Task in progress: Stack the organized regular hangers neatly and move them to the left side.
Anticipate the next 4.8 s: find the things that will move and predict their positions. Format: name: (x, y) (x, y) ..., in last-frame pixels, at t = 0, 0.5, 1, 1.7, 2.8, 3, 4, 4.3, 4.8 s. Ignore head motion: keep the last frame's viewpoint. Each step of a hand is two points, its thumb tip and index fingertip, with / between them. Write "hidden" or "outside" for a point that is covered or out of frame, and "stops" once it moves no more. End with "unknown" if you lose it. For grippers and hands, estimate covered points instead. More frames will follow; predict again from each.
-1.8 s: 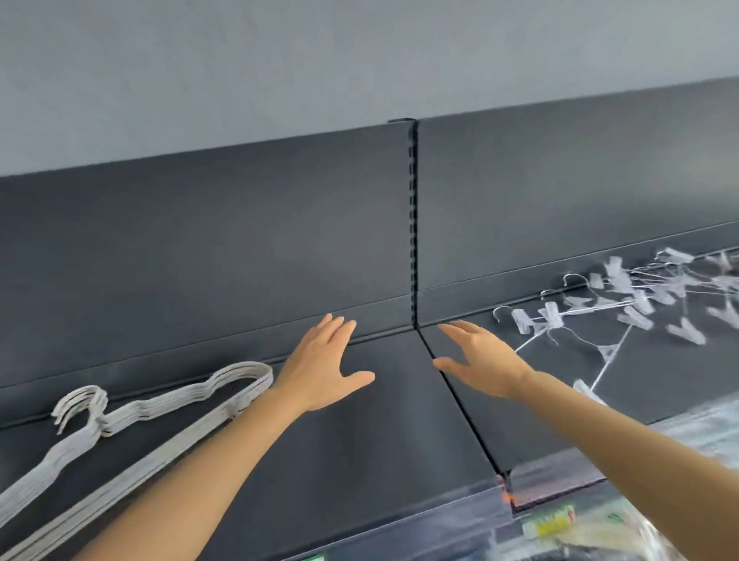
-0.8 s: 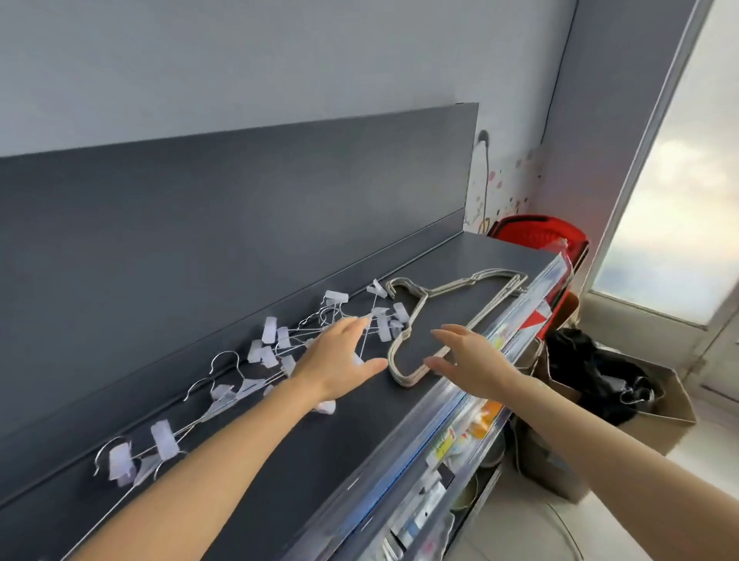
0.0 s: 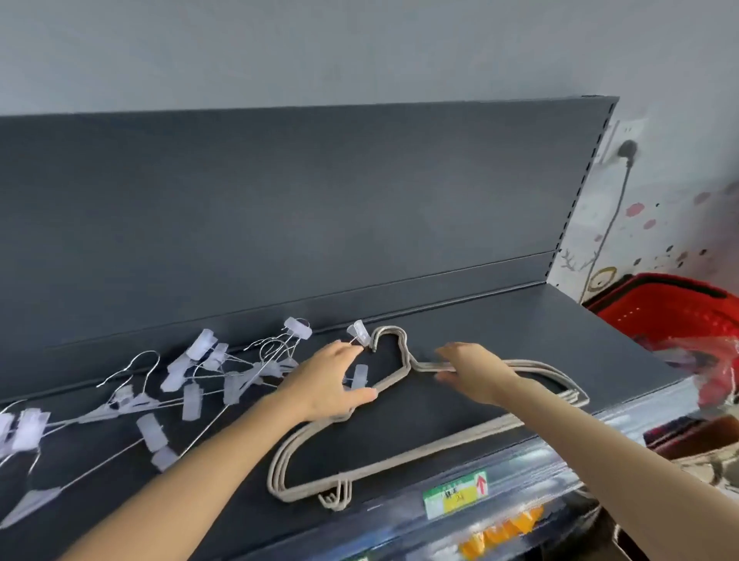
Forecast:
stack of beige hangers: (421, 416) (428, 403) (436, 364) (433, 364) (346, 407) (259, 449) outside outside outside
left hand: (378, 388)/(363, 339) (380, 397)/(354, 355) (340, 367)/(365, 355) (339, 401)/(360, 338) (228, 425)/(251, 425) (144, 463)/(177, 454) outside outside outside
right hand: (437, 372)/(437, 353) (448, 363)/(446, 368) (464, 328)/(444, 324) (476, 345)/(443, 311) (367, 349)/(352, 349) (335, 339)/(353, 349) outside outside outside

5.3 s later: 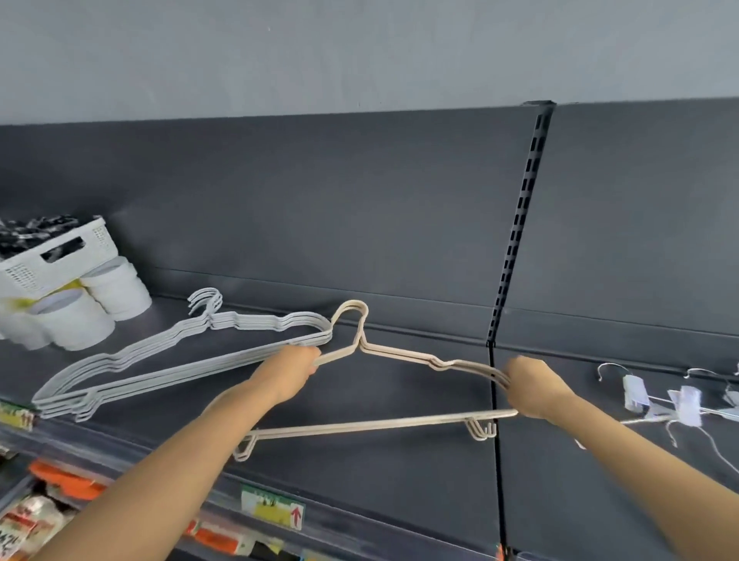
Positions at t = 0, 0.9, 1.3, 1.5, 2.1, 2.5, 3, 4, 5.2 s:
stack of beige hangers: (364, 387) (359, 398) (369, 397) (370, 383) (346, 346) (345, 352) (353, 388) (359, 400) (349, 405)
left hand: (307, 362)/(306, 374) (298, 370)/(302, 377) (308, 363)/(311, 372) (309, 344)/(314, 350) (288, 337)/(303, 308) (268, 366)/(290, 332) (283, 359)/(300, 360) (295, 368)/(300, 372) (289, 370)/(292, 365)
right hand: (519, 386)/(516, 392) (504, 404)/(504, 412) (454, 392)/(456, 399) (448, 379)/(455, 383) (428, 328)/(424, 322) (431, 331)/(431, 332) (432, 361)/(438, 370) (438, 386)/(440, 390) (421, 401)/(424, 397)

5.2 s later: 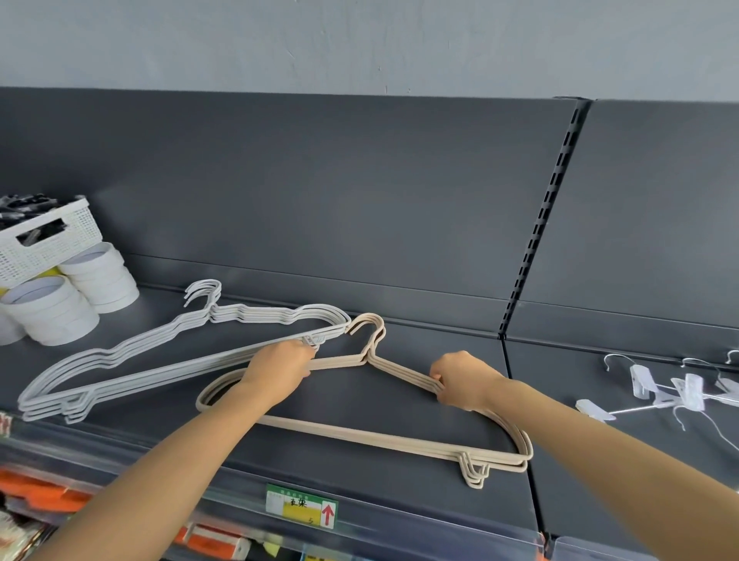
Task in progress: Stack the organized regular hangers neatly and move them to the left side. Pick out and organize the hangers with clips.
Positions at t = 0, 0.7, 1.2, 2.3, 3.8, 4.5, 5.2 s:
left hand: (305, 364)/(306, 359) (272, 342)/(277, 341) (278, 347)/(282, 332) outside/(706, 375) outside outside outside
right hand: (444, 393)/(445, 389) (364, 335)/(356, 319) (364, 335)/(352, 306) outside outside outside outside

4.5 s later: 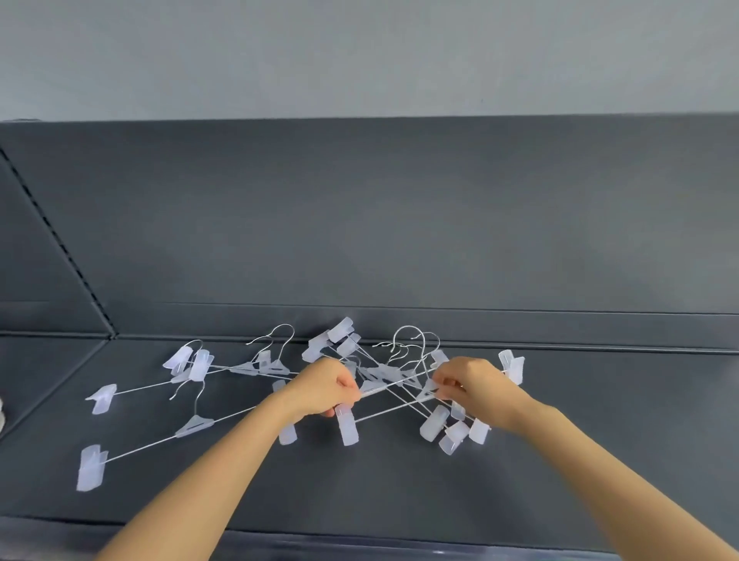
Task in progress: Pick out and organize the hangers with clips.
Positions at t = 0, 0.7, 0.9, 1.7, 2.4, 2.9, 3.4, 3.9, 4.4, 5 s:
wire hanger with translucent clips: (369, 387) (388, 402) (374, 393) (348, 381) (354, 373) (382, 371) (402, 374) (445, 385) (577, 375) (582, 375)
wire hanger with translucent clips: (430, 392) (440, 398) (437, 394) (393, 388) (378, 372) (402, 377) (420, 380) (458, 391) (595, 380) (597, 379)
left hand: (351, 394)/(349, 404) (375, 408)/(375, 410) (359, 399)/(361, 404) (332, 387)/(334, 389) (344, 383)/(349, 381) (372, 376)/(375, 380) (395, 376)/(406, 372) (439, 395)/(446, 388) (492, 346)/(501, 346) (495, 359)/(492, 353)
right hand: (437, 386)/(441, 390) (451, 395)/(463, 401) (444, 392)/(458, 392) (404, 389)/(419, 389) (403, 366)/(412, 371) (423, 383)/(432, 386) (449, 373)/(448, 377) (480, 392)/(478, 392) (602, 384)/(598, 392) (589, 381)/(585, 391)

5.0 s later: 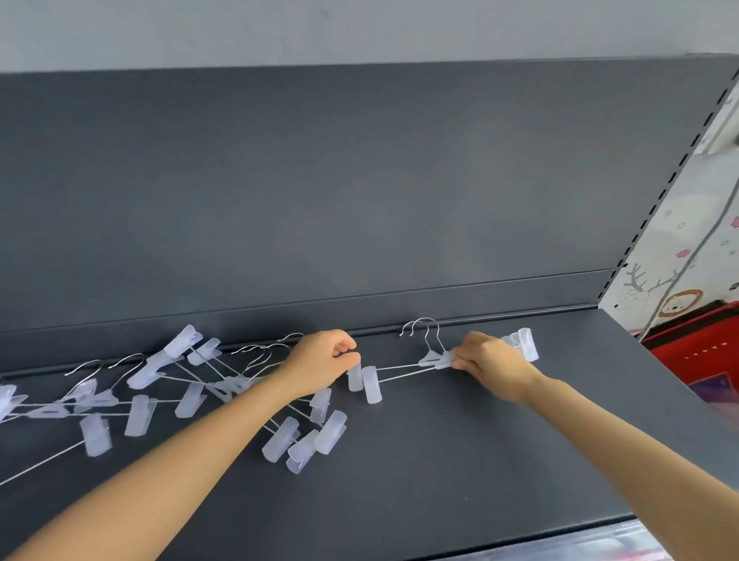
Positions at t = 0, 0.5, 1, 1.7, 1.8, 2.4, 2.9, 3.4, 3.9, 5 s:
left hand: (354, 353)/(355, 345) (365, 355)/(367, 352) (353, 359)/(361, 349) (345, 359)/(358, 364) (347, 359)/(359, 364) (337, 360)/(354, 360) (348, 352)/(360, 354) (345, 355)/(353, 354) (345, 357)/(352, 358) (341, 366)/(354, 367)
right hand: (453, 359)/(452, 369) (454, 358)/(463, 370) (452, 357)/(469, 365) (455, 366)/(478, 385) (458, 368)/(482, 382) (449, 366)/(471, 378) (433, 372)/(440, 365) (430, 362)/(434, 353) (446, 365)/(457, 367) (444, 368)/(451, 373)

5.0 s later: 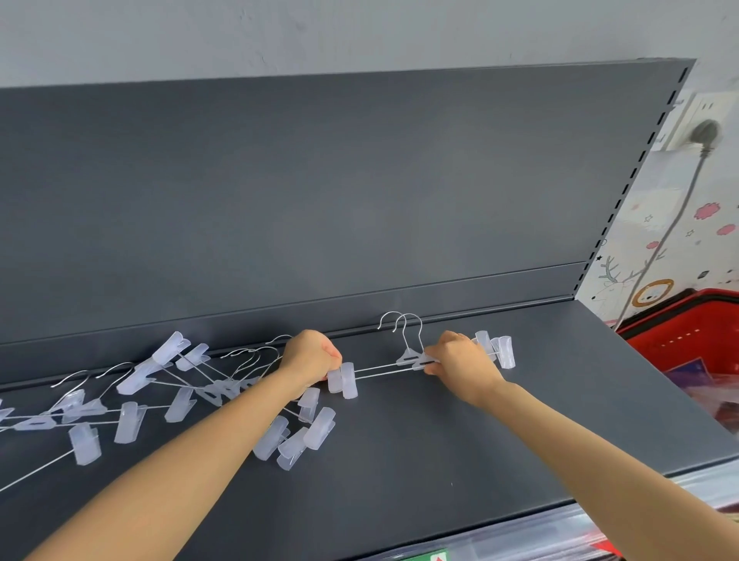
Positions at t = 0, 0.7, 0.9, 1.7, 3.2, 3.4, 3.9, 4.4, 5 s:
wire hanger with translucent clips: (92, 409) (92, 409) (92, 409) (82, 416) (154, 389) (139, 382) (135, 385) (142, 405) (201, 401)
wire hanger with translucent clips: (230, 387) (230, 387) (230, 387) (172, 405) (201, 388) (208, 382) (196, 363) (175, 426) (173, 436)
left hand: (329, 364)/(341, 365) (297, 359)/(295, 333) (246, 384)/(245, 346) (142, 408)/(158, 384) (128, 390)/(107, 418) (103, 383)/(86, 418) (88, 402)/(78, 426) (99, 422)/(104, 435) (173, 420)/(182, 422)
right hand: (428, 362)/(435, 367) (366, 357)/(380, 339) (309, 366)/(321, 345) (229, 404)/(229, 406) (248, 390)/(247, 392) (252, 387)/(255, 386) (245, 371)/(244, 366) (240, 413)/(243, 415) (243, 422)/(241, 417)

